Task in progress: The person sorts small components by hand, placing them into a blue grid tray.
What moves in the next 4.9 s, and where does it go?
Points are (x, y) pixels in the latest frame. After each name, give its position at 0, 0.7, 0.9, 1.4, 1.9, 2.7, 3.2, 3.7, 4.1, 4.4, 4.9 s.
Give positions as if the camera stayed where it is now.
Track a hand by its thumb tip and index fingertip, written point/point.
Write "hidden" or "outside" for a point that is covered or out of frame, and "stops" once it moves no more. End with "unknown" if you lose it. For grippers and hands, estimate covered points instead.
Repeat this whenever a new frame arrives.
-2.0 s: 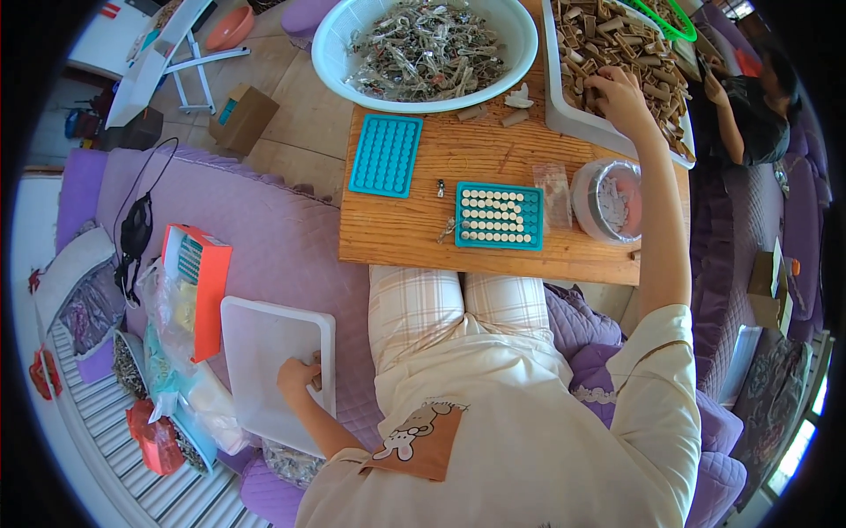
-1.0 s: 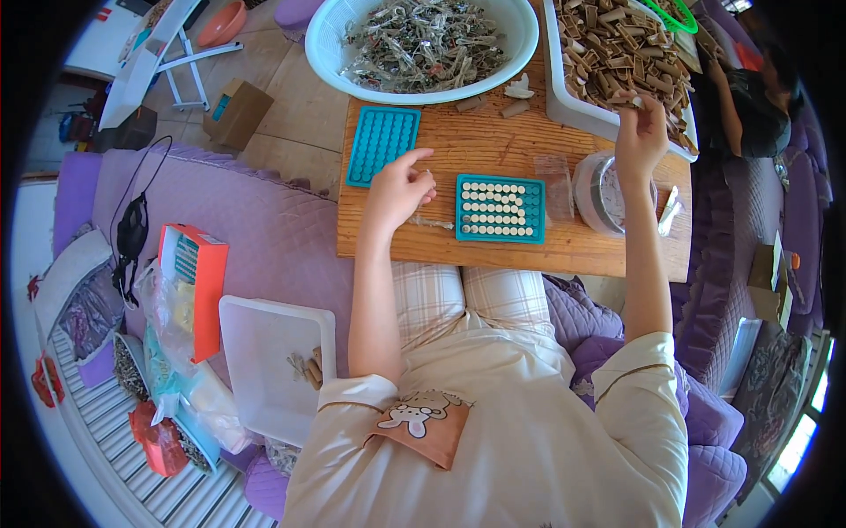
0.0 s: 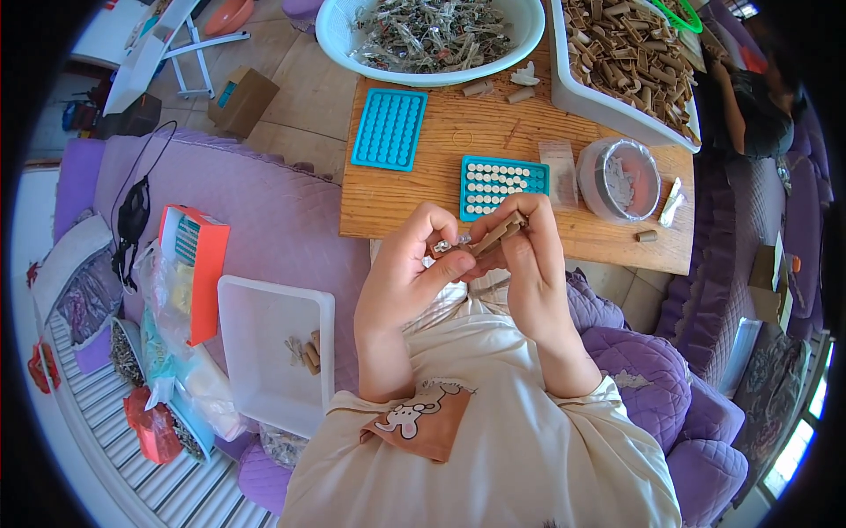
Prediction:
brown cork-shaped plastic casing: (497, 234) (521, 230) (536, 244) (539, 275) (541, 254) (486, 226) (482, 240) (476, 240) (483, 232) (485, 230) (457, 222)
LED module with coiled silver wire: (449, 247) (480, 274) (480, 269) (471, 264) (477, 223) (478, 235) (464, 234) (482, 251) (487, 236) (488, 233) (459, 223)
left hand: (473, 255)/(444, 246) (479, 298)/(461, 274) (475, 293)/(453, 267) (481, 283)/(452, 252) (479, 233)/(459, 218) (478, 241)/(458, 220) (463, 239)/(449, 215) (486, 261)/(481, 223) (494, 251)/(489, 210) (499, 248)/(494, 206) (460, 227)/(454, 198)
right hand: (513, 233)/(499, 213) (526, 227)/(519, 211) (540, 240)/(537, 224) (553, 258)/(548, 257) (554, 243)/(548, 235) (494, 232)/(504, 217) (486, 241)/(498, 226) (489, 248)/(493, 234) (499, 240)/(497, 220) (501, 236)/(499, 216) (492, 237)/(500, 227)

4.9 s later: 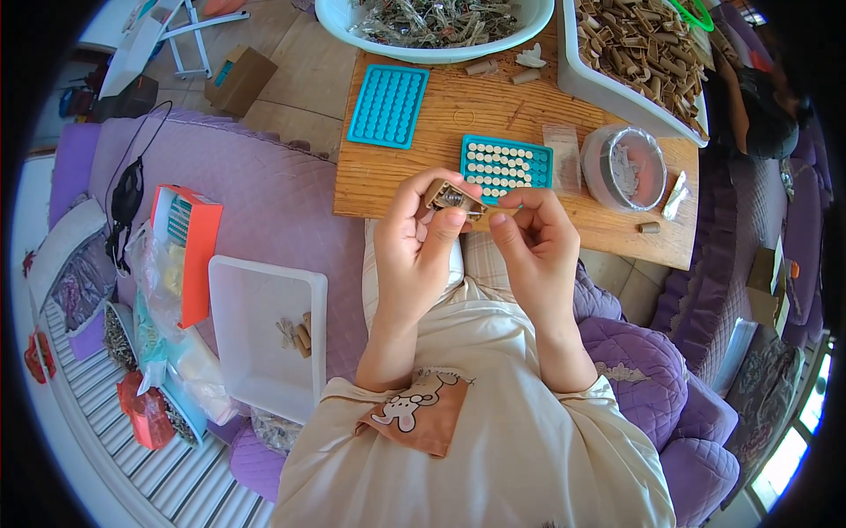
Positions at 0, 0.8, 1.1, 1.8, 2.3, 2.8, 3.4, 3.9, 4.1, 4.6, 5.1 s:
brown cork-shaped plastic casing: (456, 201) (473, 205) (483, 206) (467, 208) (474, 216) (487, 225) (478, 224) (483, 219) (484, 218) (472, 209) (476, 217)
LED module with coiled silver wire: (457, 202) (472, 205) (484, 207) (467, 205) (474, 214) hidden hidden hidden hidden hidden hidden
silver button battery: hidden hidden hidden hidden (535, 173) (482, 207) hidden hidden hidden hidden hidden
silver button battery: hidden hidden hidden hidden hidden hidden hidden (519, 176) (490, 203) hidden hidden
left hand: (459, 205)/(453, 175) (459, 209)/(472, 180) (492, 216)/(484, 185) (461, 199)/(465, 173) (471, 212)/(480, 183) (488, 215)/(495, 192) (479, 218)/(491, 200) (486, 216)/(493, 193) (483, 211)/(491, 190) stops
right hand: (492, 219)/(501, 208) (498, 220)/(499, 197) (485, 215)/(492, 199) (536, 197)/(539, 182) (540, 192)/(539, 175) (504, 213)/(499, 204) (538, 153)/(534, 141) (524, 182)/(532, 170) (500, 208)/(509, 200) (529, 178)/(534, 165) (532, 165)/(533, 153)

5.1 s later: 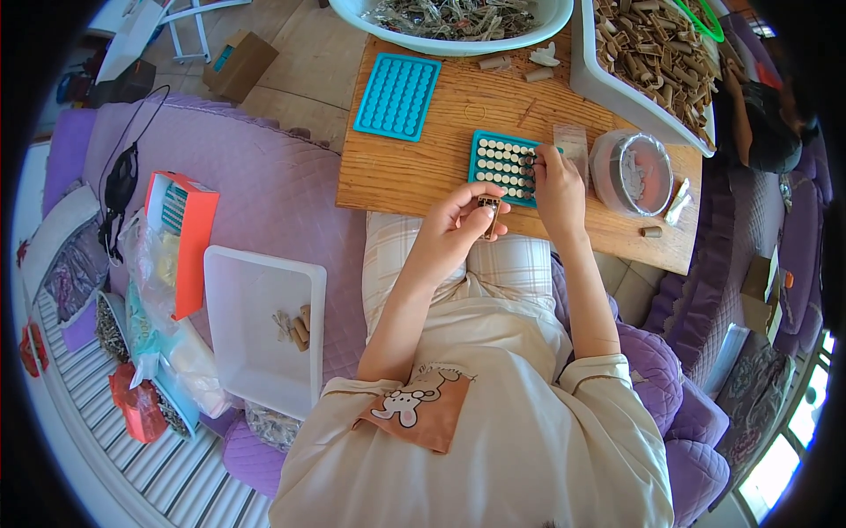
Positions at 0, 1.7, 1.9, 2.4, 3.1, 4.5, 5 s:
brown cork-shaped plastic casing: (488, 215) (485, 209) (482, 208) (480, 206) (461, 206) (494, 247) (497, 233)
brown plastic casing cover: hidden hidden hidden (669, 48) (494, 189) hidden hidden
left hand: (490, 210)/(501, 192) (495, 216)/(498, 197) (488, 218)/(493, 190) (473, 197)/(486, 178) (450, 209)/(452, 170) (512, 268)/(510, 218) (496, 249)/(516, 207)
right hand: (542, 164)/(543, 152) (541, 161)/(532, 138) (634, 43)/(639, 40) (663, 55)/(671, 56) (504, 205)/(496, 180) (475, 261)/(486, 234) (509, 270)/(516, 241)

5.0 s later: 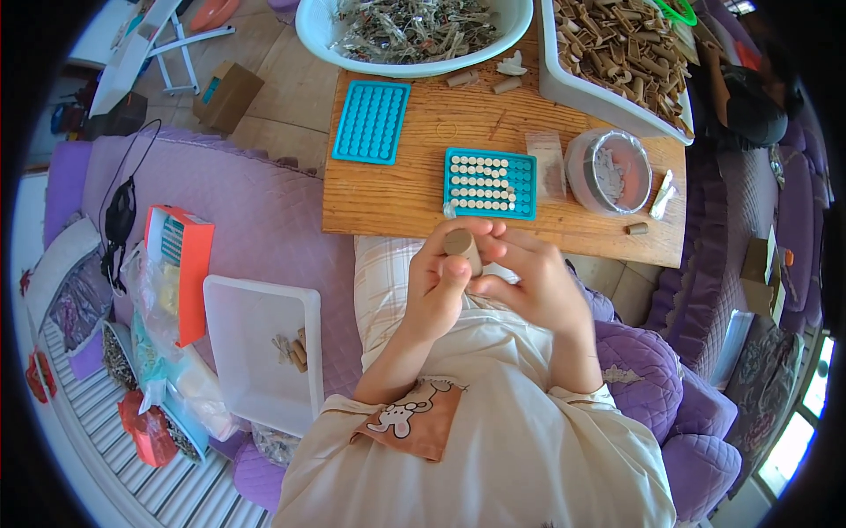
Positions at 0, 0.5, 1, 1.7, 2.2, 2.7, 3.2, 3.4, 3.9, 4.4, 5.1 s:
brown cork-shaped plastic casing: (461, 249) (448, 236) (456, 227) (458, 223) (459, 223) (459, 223) (456, 221) (454, 221) (465, 228) (462, 247) (471, 240)
small clear plastic tab: hidden hidden hidden hidden hidden (617, 165) (625, 185) (624, 180) (618, 178) (476, 225) (476, 223)
left hand: (458, 265)/(481, 221) (444, 249)/(470, 222) (454, 237)/(475, 213) (454, 234)/(476, 211) unknown
right hand: (482, 283)/(486, 255) (610, 158)/(606, 150) (604, 158)/(600, 155) (616, 157)/(612, 152) (608, 165)/(605, 160) (625, 161)/(618, 155) (634, 180)/(625, 174) (636, 181)/(625, 176) (632, 173)/(627, 170) (490, 216)/(491, 214) (486, 220)/(484, 218)

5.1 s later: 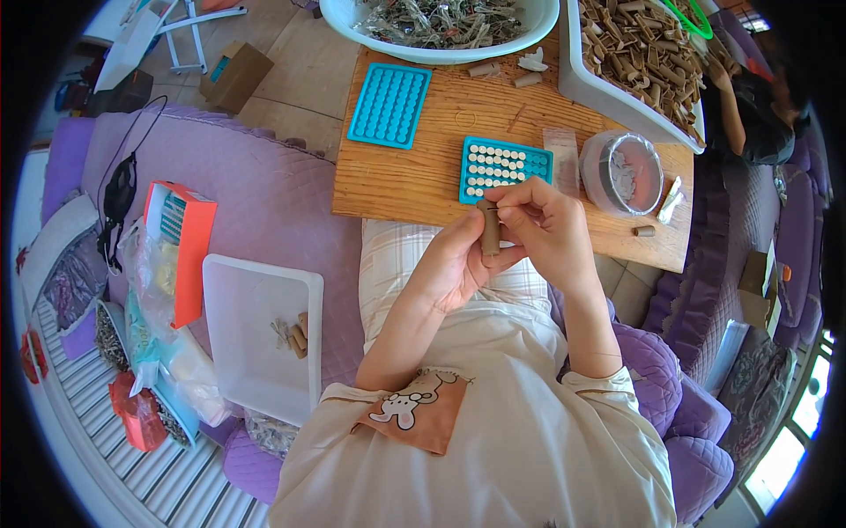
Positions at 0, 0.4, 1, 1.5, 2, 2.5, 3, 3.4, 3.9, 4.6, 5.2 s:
light blue plastic basin: (439, 20) (439, 20) (439, 20) (439, 20) (439, 20) (439, 20) (439, 20) (439, 20) (439, 20) outside (435, 13)
brown cork-shaped plastic casing: (489, 228) (490, 235) (498, 234) (503, 233) (475, 235) (554, 300) (515, 254) (313, 263) hidden hidden hidden
brown cork-shaped plastic casing: hidden hidden hidden hidden hidden hidden hidden hidden hidden (645, 116) (643, 145)
left hand: (475, 204)/(512, 207) (482, 214)/(509, 199) (489, 210)/(520, 204) (495, 213)/(523, 217) (473, 248)/(458, 211) (539, 359)/(530, 256) (530, 294)/(529, 217) (314, 267)/(328, 256) (267, 316)/(259, 323) (387, 49)/(364, 51) (412, 56)/(394, 43)
right hand: (506, 208)/(503, 207) (501, 212)/(501, 212) (513, 211)/(511, 212) (516, 216)/(514, 206) (511, 276)/(501, 276) (563, 323)/(526, 284) (519, 278)/(495, 224) (484, 210)/(468, 183) (610, 41)/(608, 36) (661, 121)/(655, 95) (633, 150)/(635, 121)

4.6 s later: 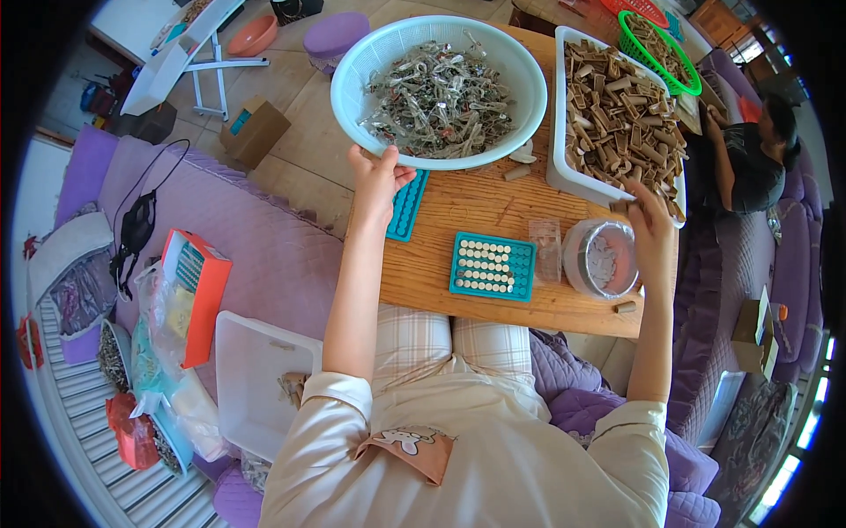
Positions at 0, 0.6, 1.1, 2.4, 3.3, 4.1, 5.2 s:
light blue plastic basin: (439, 92) (436, 112) stops
brown cork-shaped plastic casing: (623, 206) (618, 236) (592, 250) (582, 265) (593, 260) (495, 296) (476, 323)
LED module with coiled silver wire: hidden hidden hidden (435, 115) (509, 262) (483, 306) (479, 328)
left hand: (393, 146)/(373, 143) (412, 164)/(397, 150) (508, 138)/(509, 129) (435, 103)/(430, 99) (499, 228)/(496, 207) (485, 313)/(463, 278) (469, 335)/(490, 298)
right hand: (638, 209)/(633, 184) (609, 242)/(611, 214) (586, 256)/(584, 234) (580, 269)/(580, 249) (593, 263)/(603, 239) (501, 299)/(497, 283) (486, 339)/(484, 305)

